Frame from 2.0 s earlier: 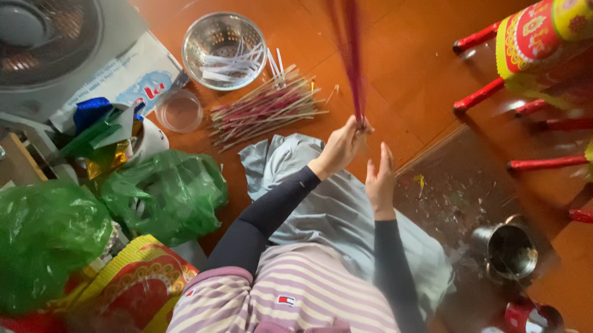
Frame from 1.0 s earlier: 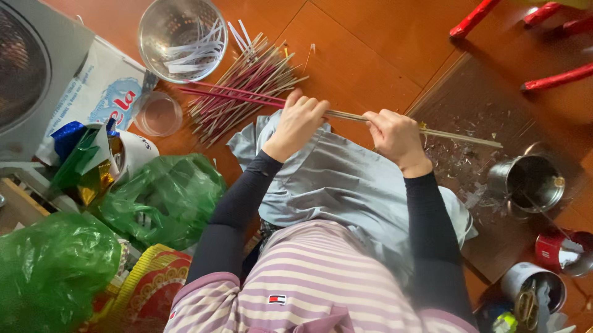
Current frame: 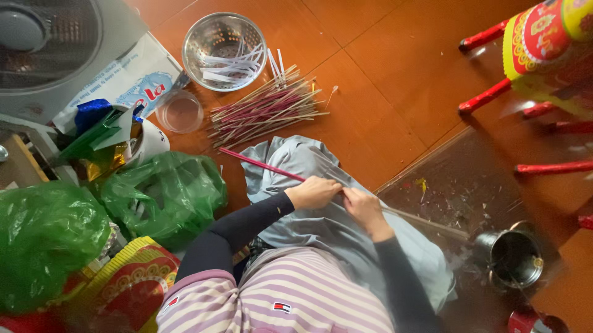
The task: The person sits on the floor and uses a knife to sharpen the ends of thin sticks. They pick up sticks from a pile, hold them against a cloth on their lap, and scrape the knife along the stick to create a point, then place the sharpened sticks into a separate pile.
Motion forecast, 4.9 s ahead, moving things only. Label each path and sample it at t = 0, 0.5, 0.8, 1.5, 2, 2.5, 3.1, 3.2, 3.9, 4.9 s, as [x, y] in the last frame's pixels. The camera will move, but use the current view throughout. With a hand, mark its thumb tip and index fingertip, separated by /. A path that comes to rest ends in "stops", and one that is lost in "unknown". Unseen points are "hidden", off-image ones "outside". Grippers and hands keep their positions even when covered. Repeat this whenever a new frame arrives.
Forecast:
bunch of long pink-ended bamboo sticks: [343, 191] [340, 195] [340, 197] [341, 200] [343, 196] [341, 204] [344, 198] [344, 196] [341, 199] [343, 168]
left hand: [331, 196]/[334, 191] [332, 199]/[334, 196] [331, 201]/[333, 198] [334, 206]/[335, 201] [339, 199]/[336, 198] [335, 206]/[335, 208] [340, 201]/[340, 202] [341, 199]/[342, 200] [338, 201]/[340, 203] [341, 166]/[339, 170]
right hand: [344, 197]/[344, 193] [339, 199]/[342, 197] [340, 199]/[341, 199] [343, 199]/[344, 200] [342, 200]/[344, 199] [342, 209]/[342, 207] [346, 203]/[345, 198] [346, 200]/[344, 196] [344, 204]/[341, 198] [346, 171]/[346, 171]

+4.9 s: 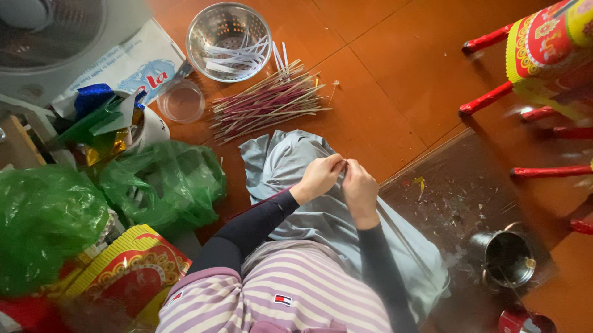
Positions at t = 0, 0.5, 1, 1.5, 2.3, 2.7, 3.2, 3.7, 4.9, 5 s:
bunch of long pink-ended bamboo sticks: [346, 164] [359, 151] [384, 170] [325, 114] hidden hidden hidden hidden hidden hidden
left hand: [344, 162]/[341, 165] [356, 145]/[357, 145] [377, 178]/[388, 158] [293, 137]/[291, 137] [314, 156]/[307, 144] [309, 149]/[302, 138] [316, 148]/[316, 146] [318, 152]/[316, 152] [323, 153]/[321, 153] [324, 151]/[321, 151]
right hand: [348, 167]/[348, 166] [366, 150]/[360, 149] [406, 133]/[401, 132] [395, 170]/[391, 163] [333, 218]/[336, 205] [330, 226]/[337, 225] [338, 216]/[337, 225] [339, 214]/[337, 225] [431, 263]/[439, 260] [432, 265]/[440, 261]

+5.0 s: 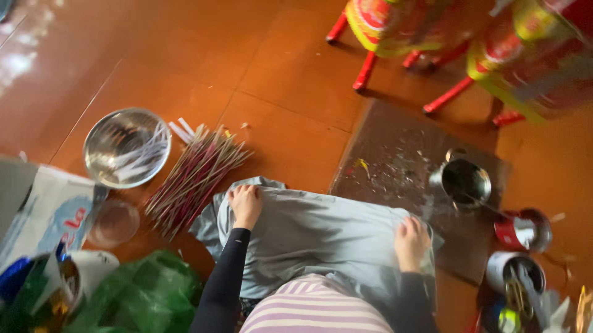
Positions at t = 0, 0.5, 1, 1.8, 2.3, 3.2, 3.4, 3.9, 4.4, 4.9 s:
pile of pink and tan bamboo sticks: [196, 179] [196, 179] [196, 179] [196, 179] [196, 179] [196, 179] [180, 180] [189, 186] [197, 189] [188, 186]
left hand: [258, 188]/[256, 188] [264, 184]/[264, 186] [262, 186]/[262, 188] [257, 189]/[258, 192] [241, 194]/[241, 193] [205, 202]/[186, 187] [193, 193]/[178, 172] [209, 199]/[171, 171] [210, 219]/[179, 190] [202, 209]/[177, 192]
right hand: [402, 221]/[406, 214] [396, 223]/[403, 217] [397, 218]/[404, 211] [333, 200]/[335, 197] [307, 201]/[312, 206] [309, 202]/[315, 202] [308, 203]/[314, 202] [305, 208]/[312, 207] [310, 215]/[320, 214] [300, 214]/[308, 212]

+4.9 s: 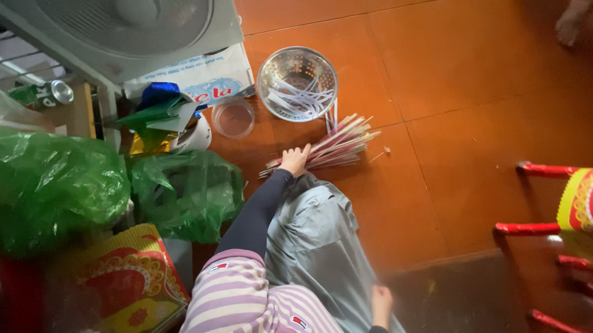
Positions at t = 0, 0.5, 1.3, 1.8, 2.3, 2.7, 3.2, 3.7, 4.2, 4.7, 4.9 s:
pile of pink and tan bamboo sticks: [322, 150] [325, 140] [335, 149] stops
left hand: [308, 171]/[309, 143] [311, 164]/[315, 145] [342, 196]/[341, 194] [382, 219]/[384, 219] [396, 248]/[400, 248] [399, 258]/[398, 258] [414, 269]/[411, 266] [417, 286]/[413, 283] [413, 272]/[408, 270] [389, 267]/[387, 267] [358, 316]/[358, 313]
right hand: [371, 265]/[375, 269] [377, 261]/[379, 266] [380, 272]/[380, 271] outside outside outside outside outside outside outside outside

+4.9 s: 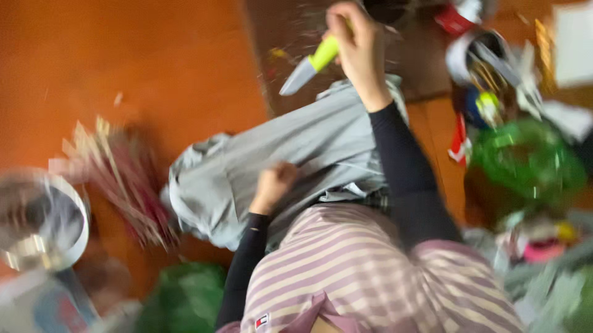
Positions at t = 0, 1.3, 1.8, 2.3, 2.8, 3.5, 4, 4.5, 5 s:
pile of pink and tan bamboo sticks: [119, 183] [131, 150] [131, 132] [118, 148] stops
knife with lime-green handle: [315, 61] [250, 139] [253, 140] [240, 111] [248, 124] [241, 134] [241, 141] [245, 147] [247, 149]
single thin pink bamboo stick: hidden hidden hidden [147, 98] [155, 131] [173, 181] [173, 179] [171, 174] [182, 192]
left hand: [292, 172]/[292, 169] [160, 173]/[120, 159] [136, 147]/[132, 144] [186, 118]/[186, 112] [94, 127]/[84, 112] [207, 146]/[204, 139] [211, 147]/[208, 141] [218, 152]/[214, 146] [219, 158]/[219, 151]
right hand: [334, 27]/[332, 25] [249, 146]/[258, 142] [255, 148]/[260, 140] [233, 132]/[229, 127] [250, 144]/[249, 142] [243, 122]/[218, 117] [241, 133]/[223, 131] [247, 137]/[227, 143] [247, 138]/[231, 145]

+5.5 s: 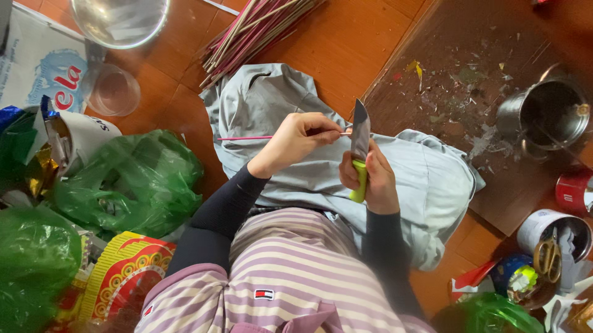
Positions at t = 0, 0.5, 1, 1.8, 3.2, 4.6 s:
knife with lime-green handle: [359, 154] [358, 162] [354, 161] [345, 155] [353, 150] [353, 151]
single thin pink bamboo stick: [284, 136] [277, 125] [274, 126] [284, 137] [338, 136] [367, 139]
left hand: [335, 135]/[341, 133] [336, 144]/[339, 141] [335, 146]/[338, 142] [341, 145]/[339, 147] [338, 136]/[338, 143] [336, 141]/[333, 149]
right hand: [375, 151]/[347, 137] [371, 159]/[348, 144] [370, 157]/[352, 152] [360, 148]/[339, 126] [371, 141]/[349, 125] [367, 140]/[338, 136]

